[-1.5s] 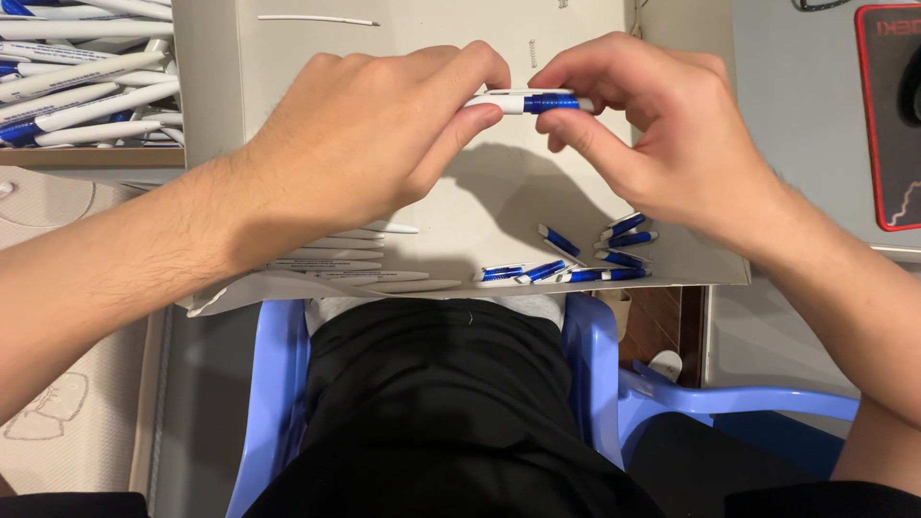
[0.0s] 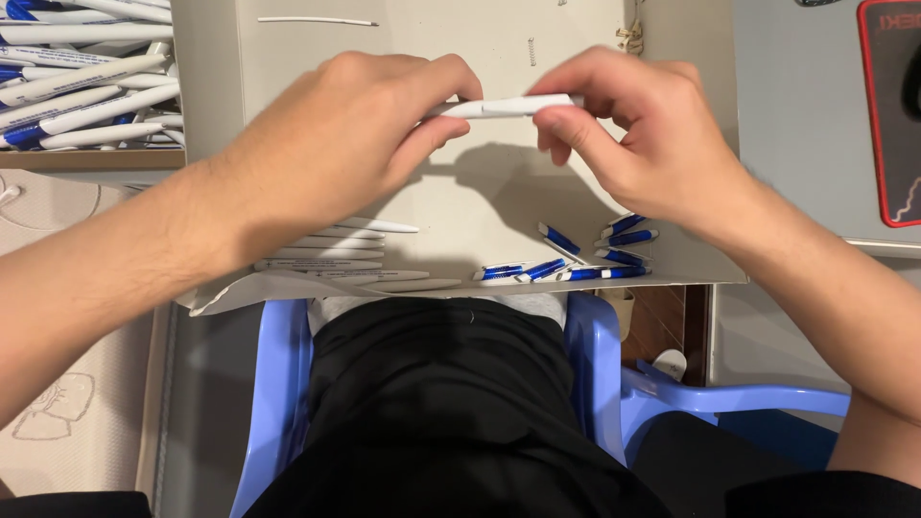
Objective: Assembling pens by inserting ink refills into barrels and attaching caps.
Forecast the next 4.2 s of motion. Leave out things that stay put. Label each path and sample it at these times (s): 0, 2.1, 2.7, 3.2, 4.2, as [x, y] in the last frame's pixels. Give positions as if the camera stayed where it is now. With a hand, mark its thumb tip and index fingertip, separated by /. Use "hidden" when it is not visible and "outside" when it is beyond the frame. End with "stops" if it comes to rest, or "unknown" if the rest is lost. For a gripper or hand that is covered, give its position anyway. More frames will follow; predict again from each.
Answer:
thin white ink refill: [318, 20] [318, 20] [318, 20] [318, 20] [357, 29]
left hand: [459, 126]/[458, 116] [29, 64]/[35, 68] [311, 210]/[342, 207] [334, 206]/[338, 198] [287, 26]/[317, 32]
right hand: [541, 111]/[538, 109] [599, 102]/[588, 118] [583, 120]/[584, 123] [589, 127]/[582, 126] [544, 39]/[572, 44]

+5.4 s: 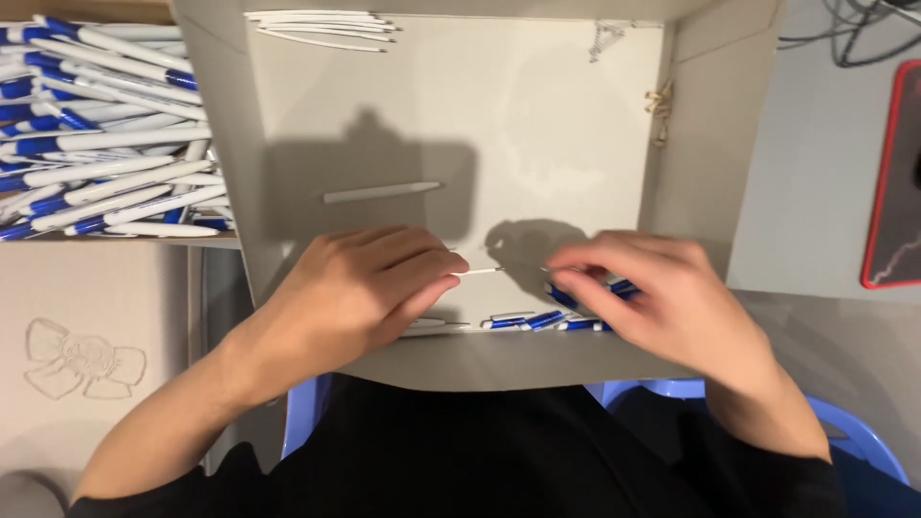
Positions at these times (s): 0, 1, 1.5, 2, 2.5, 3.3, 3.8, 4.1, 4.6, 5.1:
white pen barrel: [381, 191] [381, 191] [381, 191] [381, 191] [381, 191] [443, 206] [467, 224] [487, 235] [457, 206] [450, 216]
thin white ink refill: [460, 272] [503, 254] [517, 205] [517, 217] [530, 179] [677, 207] [670, 233] [633, 221] hidden hidden
small metal spring: [547, 269] [527, 252] [562, 206] hidden hidden [580, 216] [577, 232] hidden hidden hidden
blue pen cap with white clip: [561, 296] [561, 296] [561, 296] [561, 296] [561, 296] [561, 296] [561, 296] [561, 296] [561, 296] [547, 248]
left hand: [448, 281]/[452, 273] [496, 262]/[510, 249] [463, 209]/[480, 207] [469, 216]/[470, 234] [391, 240]/[399, 230] [444, 235]/[425, 218] [458, 241]/[439, 231] [485, 257]/[501, 232] [450, 231]/[469, 236] [446, 238]/[455, 245]
right hand: [558, 281]/[555, 270] [543, 263]/[538, 250] [562, 215]/[561, 211] [553, 219]/[544, 217] [580, 188]/[571, 194] [603, 220]/[608, 215] [583, 242]/[587, 237] [553, 243]/[550, 214] [553, 264]/[587, 246] [530, 261]/[569, 245]

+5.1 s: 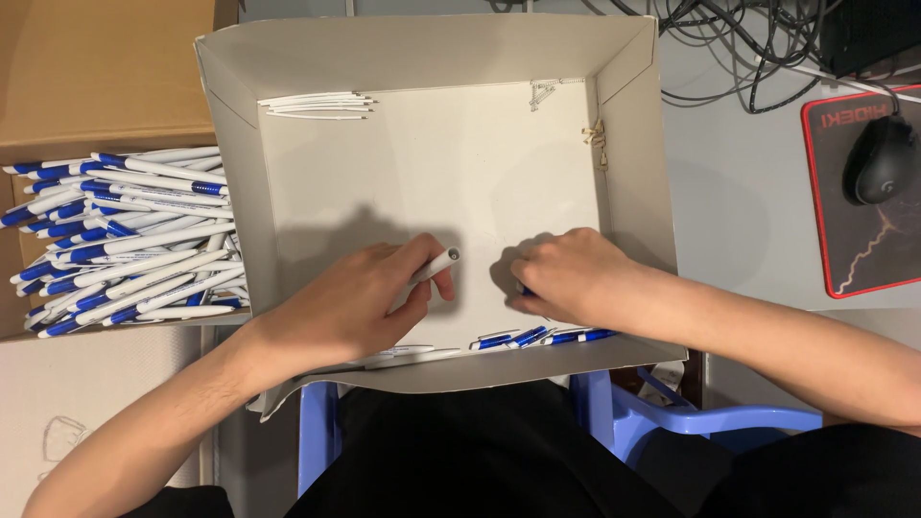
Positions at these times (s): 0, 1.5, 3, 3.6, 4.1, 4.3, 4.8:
white pen barrel: [429, 269] [405, 242] [407, 258] [398, 261] [403, 265] [401, 249] [434, 258]
blue pen cap with white clip: [527, 291] [444, 255] [445, 271] [440, 272] [449, 281] [499, 244] [510, 248]
left hand: [427, 288]/[435, 293] [440, 272]/[440, 255] [442, 281]/[449, 264] [438, 286]/[405, 293] [447, 291]/[411, 293] [447, 279]/[408, 278] [430, 267]/[443, 251]
right hand: [513, 304]/[546, 285] [654, 131]/[628, 153] [476, 281]/[465, 262] [469, 270]/[461, 276] [465, 287]/[458, 274] [501, 254]/[503, 239] [509, 255]/[502, 244]

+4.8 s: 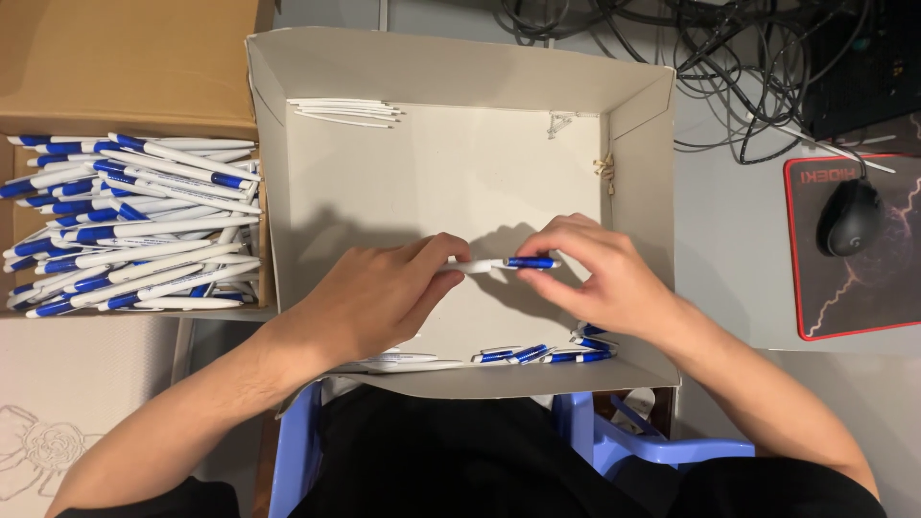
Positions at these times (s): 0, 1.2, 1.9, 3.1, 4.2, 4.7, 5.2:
white pen barrel: [458, 266] [465, 280] [467, 267] [461, 273] [470, 269] [468, 273] [478, 272]
left hand: [447, 275]/[459, 261] [462, 287]/[464, 279] [452, 272]/[463, 271] [453, 283]/[462, 269] [457, 279]/[465, 268] [460, 283]/[473, 270] [460, 270]/[473, 271]
right hand: [523, 271]/[518, 259] [506, 285]/[503, 277] [526, 269]/[512, 243] [516, 279]/[506, 270] [524, 274]/[513, 266] [518, 280]/[508, 256] [528, 270]/[521, 280]

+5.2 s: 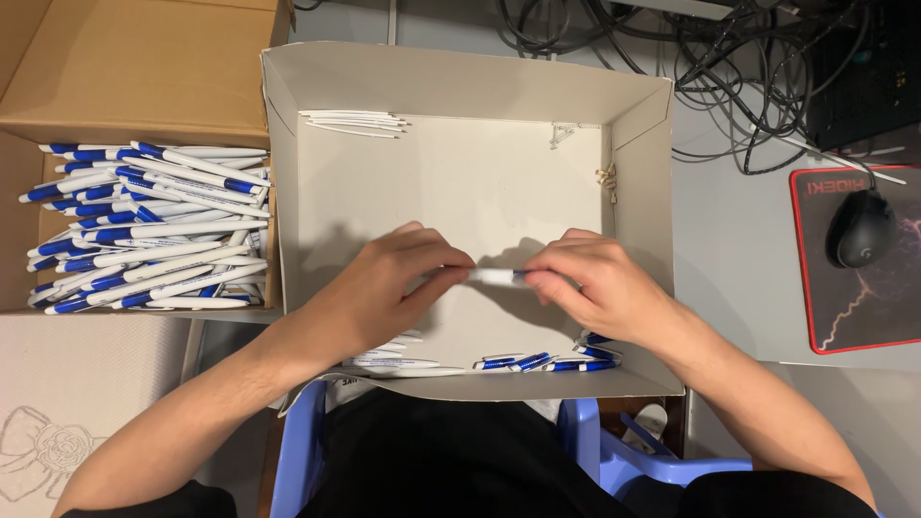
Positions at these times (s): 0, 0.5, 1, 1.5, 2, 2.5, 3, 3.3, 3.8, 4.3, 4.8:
white pen barrel: [478, 275] [480, 274] [181, 165] hidden hidden hidden hidden hidden hidden hidden hidden
blue pen cap with white clip: [524, 276] [530, 274] [183, 113] hidden hidden hidden hidden hidden hidden hidden hidden
white pen barrel: hidden hidden [370, 335] [370, 335] [370, 335] [363, 331] [429, 269] [538, 225] [526, 250] [502, 260] [512, 271]
thin white ink refill: [355, 132] [355, 132] [355, 132] [355, 132] [355, 132] [355, 132] [383, 149] [404, 175] [435, 218] hidden hidden
left hand: [460, 272]/[473, 274] [463, 276]/[479, 279] [170, 191]/[184, 141] [144, 229]/[140, 278] [318, 137]/[327, 130] [328, 122]/[343, 123] [355, 140]/[354, 134] [384, 171]/[385, 173] [403, 203]/[406, 209] [477, 271]/[500, 237] [471, 241]/[477, 239]
right hand: [527, 274]/[521, 284] [526, 276]/[520, 272] [585, 262]/[580, 258] [581, 317]/[586, 310] [467, 312]/[482, 308] [414, 326]/[412, 331] [459, 298]/[470, 275] [562, 255]/[558, 254] [560, 269]/[553, 260] [529, 271]/[528, 258] [532, 260]/[526, 253]

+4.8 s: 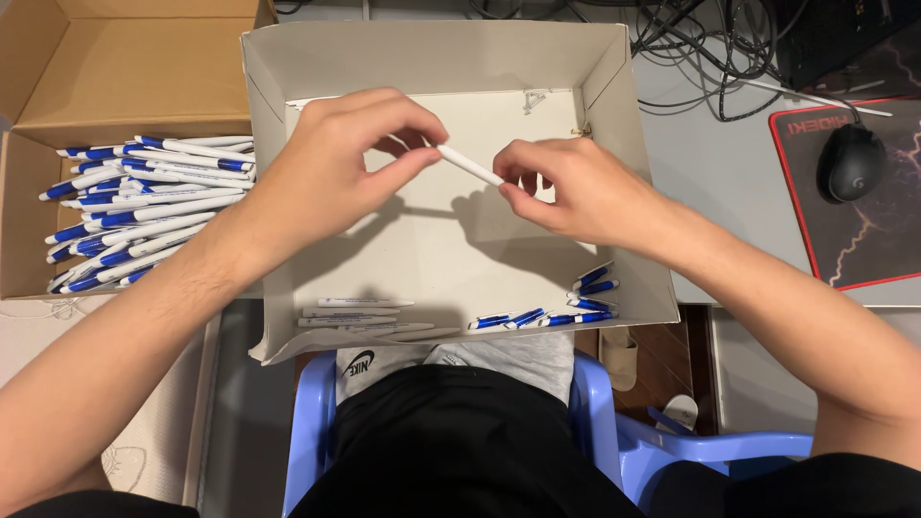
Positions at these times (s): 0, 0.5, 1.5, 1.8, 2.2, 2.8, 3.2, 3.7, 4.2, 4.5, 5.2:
white pen barrel: [472, 167] [467, 148] [497, 130] [491, 190] [514, 304] stops
thin white ink refill: hidden hidden [396, 143] [366, 131] [375, 158] [379, 155] [394, 141] [404, 150] [423, 149] [428, 153] [446, 154]
small metal spring: hidden hidden hidden hidden hidden [530, 90] [522, 109] [540, 108] [503, 148] [491, 157] hidden
left hand: [436, 153]/[441, 150] [422, 197]/[423, 180] [345, 160]/[356, 173] [309, 147]/[320, 157] [332, 168]/[340, 179] [330, 167]/[343, 174] [340, 159]/[352, 167] [346, 165]/[357, 176] [359, 163]/[371, 182] [366, 168]/[379, 184] [401, 165]/[416, 178]
right hand: [507, 191]/[501, 185] [507, 138]/[505, 133] [536, 133]/[530, 124] [526, 197]/[519, 192] [535, 104]/[542, 104] [544, 94]/[536, 86] [538, 114]/[530, 114] [551, 114]/[546, 98] [515, 150]/[517, 147] [509, 157]/[510, 154] [478, 170]/[476, 181]

